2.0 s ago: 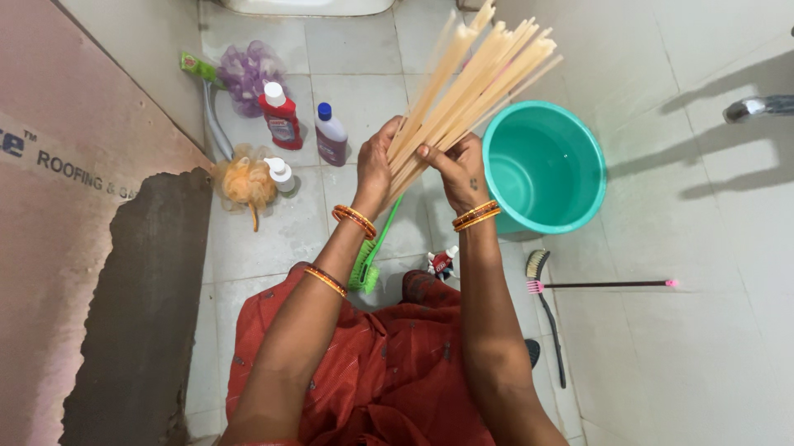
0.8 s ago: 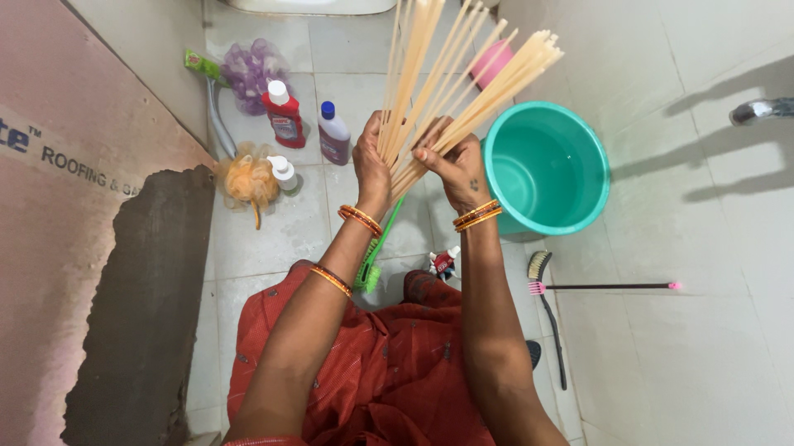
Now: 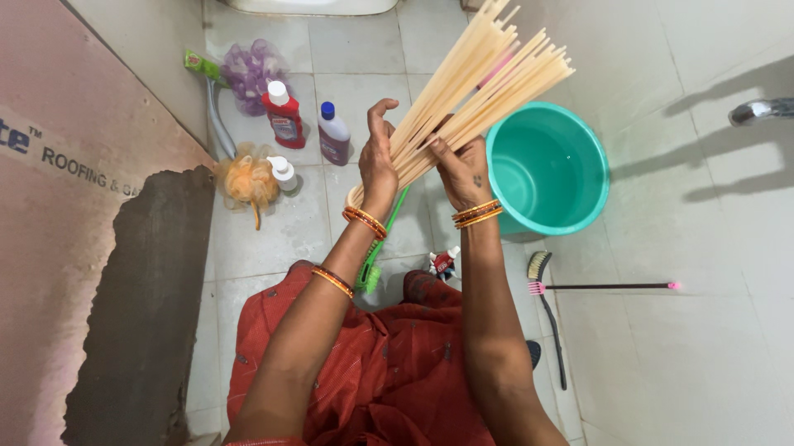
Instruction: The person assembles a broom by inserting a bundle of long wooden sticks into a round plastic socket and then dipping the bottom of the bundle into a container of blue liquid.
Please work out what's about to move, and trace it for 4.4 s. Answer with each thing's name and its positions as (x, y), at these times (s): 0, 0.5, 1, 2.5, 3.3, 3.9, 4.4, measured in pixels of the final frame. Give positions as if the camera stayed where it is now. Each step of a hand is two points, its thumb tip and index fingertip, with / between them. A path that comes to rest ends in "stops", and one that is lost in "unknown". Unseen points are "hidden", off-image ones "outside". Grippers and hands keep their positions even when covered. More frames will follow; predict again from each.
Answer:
beige stick broom with ring: (444, 118) (440, 116) (500, 129) (414, 103) (440, 107) (453, 107) (455, 107)
left hand: (384, 125)/(390, 104) (384, 127)/(372, 93) (400, 147)/(421, 136) (394, 128)/(387, 95) (416, 150)/(428, 116) (420, 137)/(436, 114) (418, 138)/(439, 119)
right hand: (431, 138)/(428, 127) (418, 150)/(424, 118) (486, 136)/(492, 120) (414, 150)/(421, 120) (444, 133)/(445, 107) (441, 134)/(443, 113) (444, 130)/(442, 119)

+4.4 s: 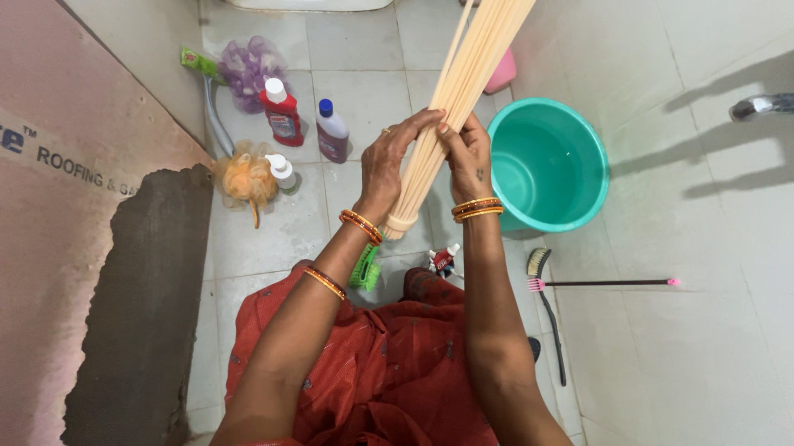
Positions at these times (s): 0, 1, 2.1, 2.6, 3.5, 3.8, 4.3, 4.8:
beige stick broom with ring: (455, 102) (476, 108) (463, 108) (466, 109) (462, 111) (453, 112) (440, 116) (431, 108)
left hand: (418, 133)/(439, 114) (430, 148)/(450, 142) (392, 128)/(433, 130) (394, 128)/(433, 131) (401, 132)/(418, 116) (391, 131)/(406, 116) (374, 126)/(387, 109) (374, 125)/(390, 115)
right hand: (444, 125)/(442, 113) (477, 115)/(455, 116) (452, 119)/(448, 105) (471, 111)/(448, 110) (469, 112)/(465, 101) (455, 115)/(453, 100) (427, 142)/(429, 90) (409, 134)/(413, 98)

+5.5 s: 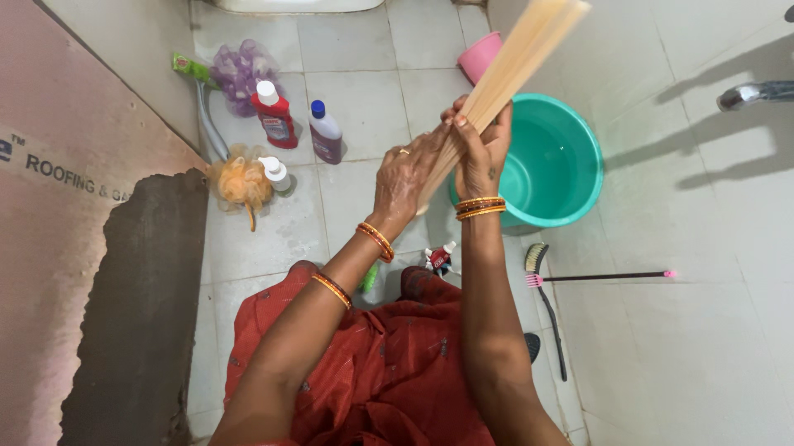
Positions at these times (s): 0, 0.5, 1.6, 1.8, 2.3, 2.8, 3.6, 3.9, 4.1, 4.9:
beige stick broom with ring: (480, 109) (507, 128) (375, 95) (338, 74) (294, 93) (308, 85) (301, 93) (296, 92) (311, 89) (343, 90)
left hand: (421, 165)/(446, 120) (389, 152)/(412, 142) (379, 117)/(396, 114) (363, 98)/(375, 90) (332, 95)/(328, 74) (342, 90)/(361, 83) (336, 101)/(350, 67) (339, 96)/(343, 57) (360, 95)/(370, 62) (327, 96)/(336, 82)
right hand: (457, 118)/(484, 87) (539, 114)/(532, 91) (400, 174)/(415, 110) (372, 199)/(388, 118) (381, 207)/(398, 118) (377, 216)/(381, 145) (400, 147)/(391, 136) (400, 148)/(404, 140) (372, 160)/(385, 120) (368, 152)/(377, 119)

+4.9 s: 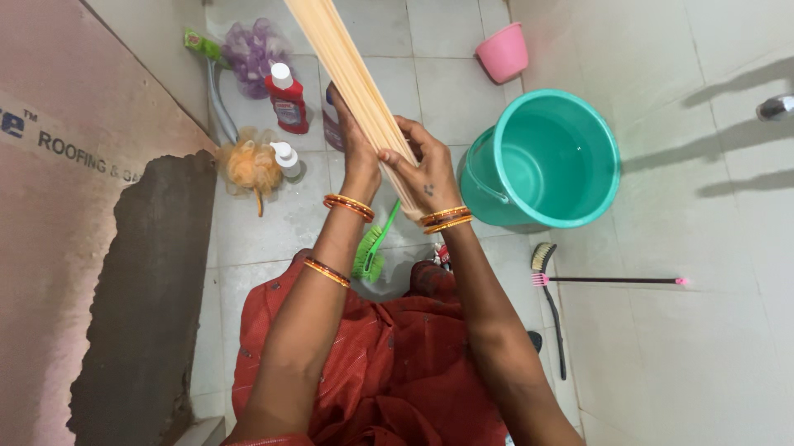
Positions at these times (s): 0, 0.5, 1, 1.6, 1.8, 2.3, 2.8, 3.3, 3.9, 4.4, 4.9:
beige stick broom with ring: (357, 89) (336, 91) (385, 92) (392, 96) (394, 99) (445, 115) (592, 259) (615, 329) (633, 366) (619, 375) (625, 387)
left hand: (341, 95)/(351, 80) (335, 92)/(349, 80) (375, 101)/(373, 94) (372, 103)/(365, 78) (388, 108)/(369, 80) (422, 126)/(410, 87) (625, 239)/(649, 223) (672, 328)/(689, 309) (660, 344)/(665, 336) (646, 351)/(656, 340) (647, 370)/(660, 367)
right hand: (381, 151)/(391, 119) (378, 150)/(384, 128) (392, 135)/(396, 131) (395, 135)/(392, 133) (407, 123)/(402, 132) (429, 128)/(427, 126) (558, 265)/(571, 248) (579, 319)/(586, 309) (539, 377)/(545, 374) (630, 421)/(614, 428) (641, 389)/(639, 371)

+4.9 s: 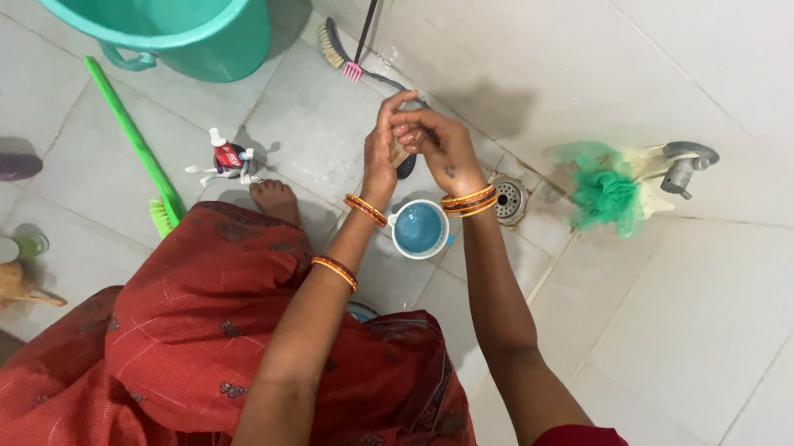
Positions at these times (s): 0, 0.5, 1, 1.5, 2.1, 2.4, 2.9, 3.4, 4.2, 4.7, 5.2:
beige stick broom with ring: (399, 149) (393, 138) (390, 149) (384, 148) (393, 146) (395, 145) (398, 149) (388, 142) (355, 134) (357, 128) (383, 141)
left hand: (382, 118)/(410, 92) (377, 130)/(390, 103) (375, 150)/(396, 132) (360, 137)/(383, 128) (373, 135)/(395, 122) (380, 138)/(398, 121) (382, 138)/(401, 114) (376, 128)/(396, 116) (326, 108)/(336, 76) (330, 113)/(345, 68) (357, 132)/(389, 86)
right hand: (417, 132)/(395, 120) (435, 147)/(441, 111) (406, 170)/(410, 132) (419, 199)/(414, 197) (431, 121)/(418, 141) (424, 130)/(403, 122) (403, 162)/(411, 108) (396, 145)/(402, 105) (427, 177)/(426, 176) (424, 194)/(418, 198) (401, 117)/(389, 115)

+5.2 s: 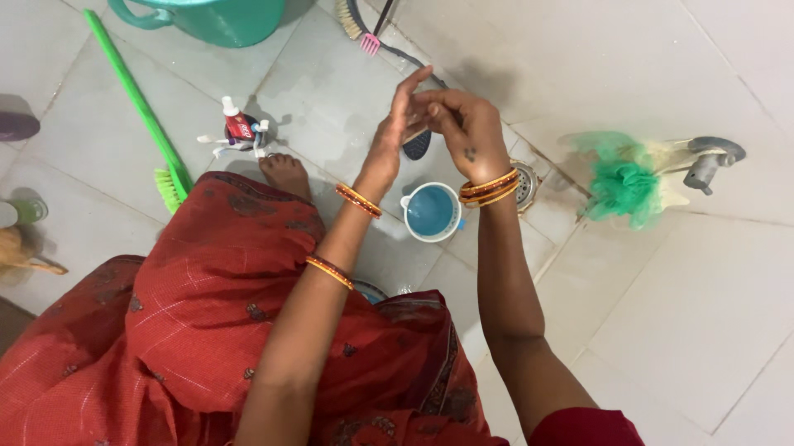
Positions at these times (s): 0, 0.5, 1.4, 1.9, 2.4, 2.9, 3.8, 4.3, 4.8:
beige stick broom with ring: (413, 128) (413, 119) (428, 132) (403, 93) (413, 125) (398, 119) (416, 110) (418, 119) (416, 118)
left hand: (392, 117)/(423, 69) (383, 105)/(408, 61) (344, 84)/(356, 49) (378, 93)/(393, 69) (391, 114)/(407, 91) (351, 94)/(364, 55) (377, 120)/(417, 86) (373, 132)/(417, 97) (364, 135)/(414, 101)
right hand: (434, 104)/(421, 100) (462, 98)/(455, 78) (423, 134)/(440, 89) (390, 149)/(440, 95) (398, 169)/(492, 77) (389, 134)/(424, 92) (398, 120)/(438, 76) (395, 129)/(431, 83) (450, 155)/(452, 137)

